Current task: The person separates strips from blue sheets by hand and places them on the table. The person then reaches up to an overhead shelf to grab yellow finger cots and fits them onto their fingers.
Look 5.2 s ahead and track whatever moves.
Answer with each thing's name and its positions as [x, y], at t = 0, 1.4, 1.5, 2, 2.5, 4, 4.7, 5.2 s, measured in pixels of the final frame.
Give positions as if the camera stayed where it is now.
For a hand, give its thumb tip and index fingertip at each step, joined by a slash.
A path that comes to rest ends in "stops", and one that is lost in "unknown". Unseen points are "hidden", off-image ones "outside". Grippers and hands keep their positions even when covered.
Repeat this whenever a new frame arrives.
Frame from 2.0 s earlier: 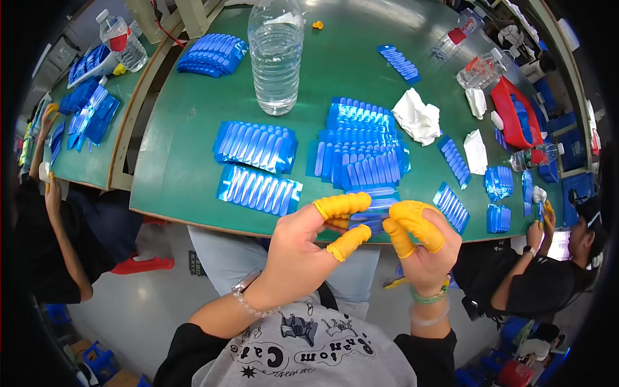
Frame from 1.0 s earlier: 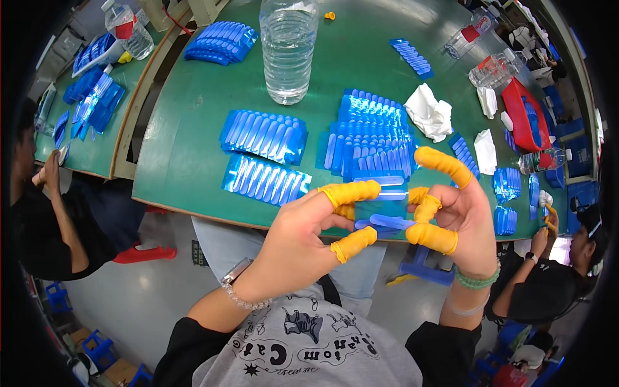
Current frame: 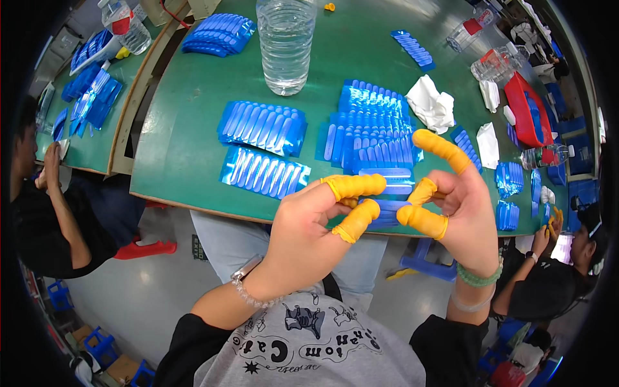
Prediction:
blue sheet of strips: [387, 196] [383, 177] [382, 176] [380, 173] [384, 188] [386, 192] [383, 192] [375, 182]
left hand: [374, 216]/[377, 184] [368, 212]/[368, 177] [375, 205]/[377, 171] [371, 195]/[344, 131] [372, 219]/[335, 142] [377, 232]/[381, 183] [372, 221]/[375, 186] [366, 216]/[364, 182]
right hand: [409, 217]/[423, 143] [396, 199]/[412, 136] [393, 202]/[412, 139] [394, 195]/[417, 133] [404, 209]/[424, 185] [412, 201]/[413, 193] [405, 201]/[407, 192] [409, 195]/[421, 138]

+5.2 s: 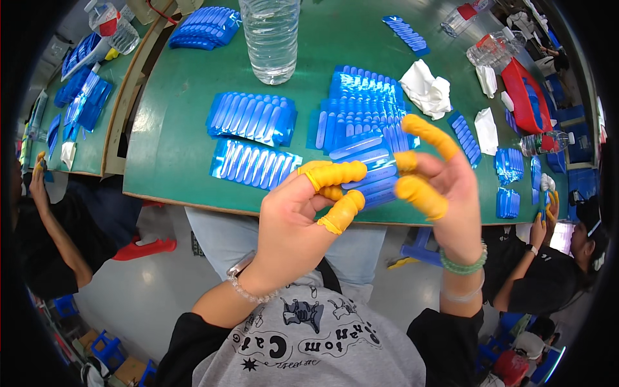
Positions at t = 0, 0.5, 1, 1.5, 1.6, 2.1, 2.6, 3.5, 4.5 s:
blue sheet of strips: [368, 169] [370, 159] [372, 165] [377, 186] [382, 180] [373, 180] [380, 188] [373, 183] [374, 186]
left hand: [359, 205]/[355, 170] [361, 193]/[351, 157] [363, 192]/[325, 127] [369, 216]/[342, 137] [374, 214]/[345, 135] [370, 207]/[337, 135] [364, 210]/[332, 130] [368, 211]/[370, 171] [372, 217]/[374, 162]
right hand: [403, 182]/[415, 122] [379, 183]/[395, 126] [384, 181]/[397, 125] [381, 211]/[403, 146] [382, 211]/[408, 148] [372, 199]/[400, 139] [389, 211]/[426, 138] [388, 202]/[399, 186] [397, 189]/[400, 181]

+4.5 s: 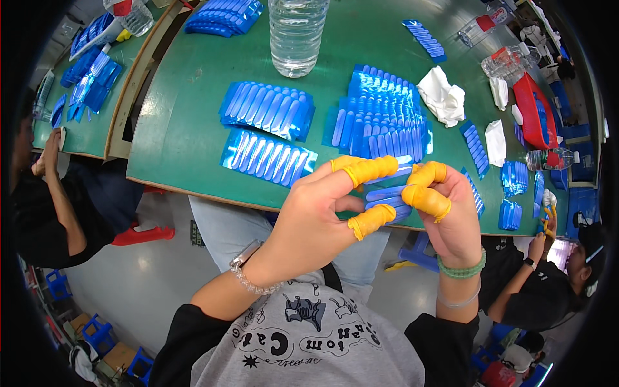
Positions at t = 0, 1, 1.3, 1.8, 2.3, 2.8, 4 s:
blue sheet of strips: [389, 189] [380, 173] [387, 181] [386, 186] [380, 187] [382, 197] [387, 196]
left hand: [385, 219]/[391, 165] [367, 195]/[372, 158] [371, 201]/[384, 169] [381, 205]/[374, 141] [377, 199]/[370, 150] [378, 208]/[387, 179] [382, 215]/[392, 168]
right hand: [411, 193]/[414, 185] [442, 176]/[462, 152] [396, 196]/[417, 138] [392, 202]/[416, 141] [392, 207]/[411, 158] [402, 204]/[409, 174] [410, 195]/[412, 187]

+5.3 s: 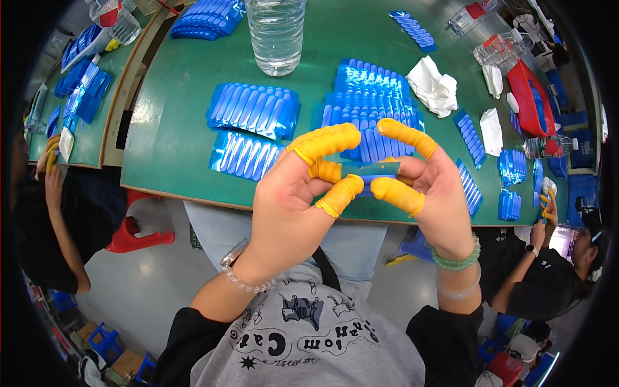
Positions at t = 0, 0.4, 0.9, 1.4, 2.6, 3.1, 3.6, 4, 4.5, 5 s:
blue sheet of strips: [372, 178] [373, 174] [379, 169] [380, 161] [379, 206] [382, 159] [254, 111] stops
blue sheet of strips: [469, 188] [469, 188] [469, 188] [469, 188] [469, 188] [469, 188] [469, 188] [479, 191] [466, 215] [470, 209]
left hand: [356, 187]/[351, 138] [356, 187]/[357, 142] [366, 181]/[343, 123] [368, 186]/[339, 117] [359, 235]/[345, 164] [355, 175]/[352, 114] [331, 140]/[346, 100] [368, 178]/[388, 148] [402, 232]/[423, 221] [384, 240]/[389, 177]
right hand: [383, 186]/[390, 129] [380, 184]/[392, 128] [382, 185]/[399, 131] [387, 183]/[406, 129] [384, 231]/[413, 171] [375, 204]/[407, 165] [430, 192]/[453, 171] [433, 230]/[464, 195] [454, 235]/[470, 230] [440, 236]/[461, 213]

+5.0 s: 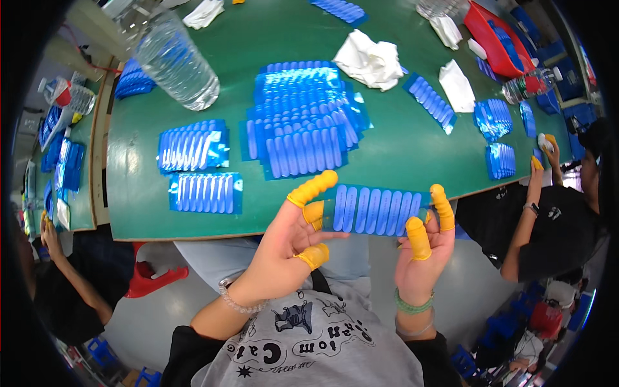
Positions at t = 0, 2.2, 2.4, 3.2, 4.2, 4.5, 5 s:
blue sheet of strips: [377, 211] [306, 189] [299, 182] [294, 165] [317, 185] [321, 192] [309, 157]
left hand: [336, 244]/[328, 177] [299, 202]/[258, 137] [302, 198]/[264, 137] [303, 192]/[246, 129] [276, 189]/[227, 134] [287, 193]/[252, 134] [280, 161]/[256, 118]
right hand: [411, 223]/[435, 191] [301, 184]/[285, 121] [305, 186]/[292, 127] [323, 189]/[319, 132] [344, 198]/[337, 146] [350, 197]/[337, 143] [358, 146]/[372, 97]

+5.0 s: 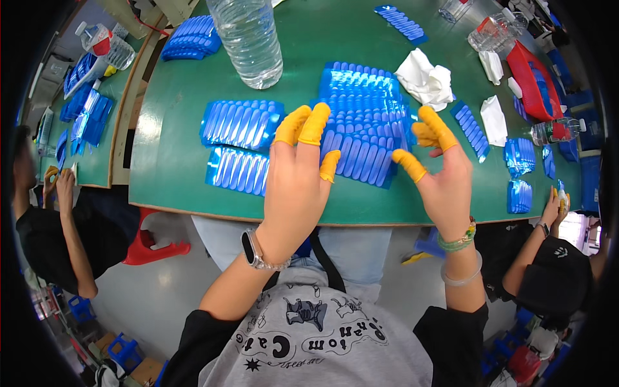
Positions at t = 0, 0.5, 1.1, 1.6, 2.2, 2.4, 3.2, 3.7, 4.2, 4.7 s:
blue sheet of strips: [359, 160] [344, 165] stops
blue sheet of strips: [470, 130] [468, 133] [442, 201] [421, 247] [373, 263] [366, 265] [395, 193] [386, 172] [382, 176] [380, 170]
left hand: [331, 158]/[322, 112] [334, 172]/[326, 129] [410, 235]/[429, 215] [398, 262]/[427, 227] [383, 262]/[398, 186] [378, 262]/[393, 187] [375, 253]/[361, 179] [385, 222]/[380, 178] [381, 221]/[380, 177] [376, 223]/[382, 174]
right hand: [405, 159]/[426, 117] [459, 146]/[476, 115] [448, 235]/[470, 212] [417, 261]/[453, 222] [395, 265]/[397, 234] [391, 265]/[395, 233] [417, 208]/[426, 176] [407, 210]/[428, 184] [401, 215]/[422, 197] [414, 202]/[418, 190]

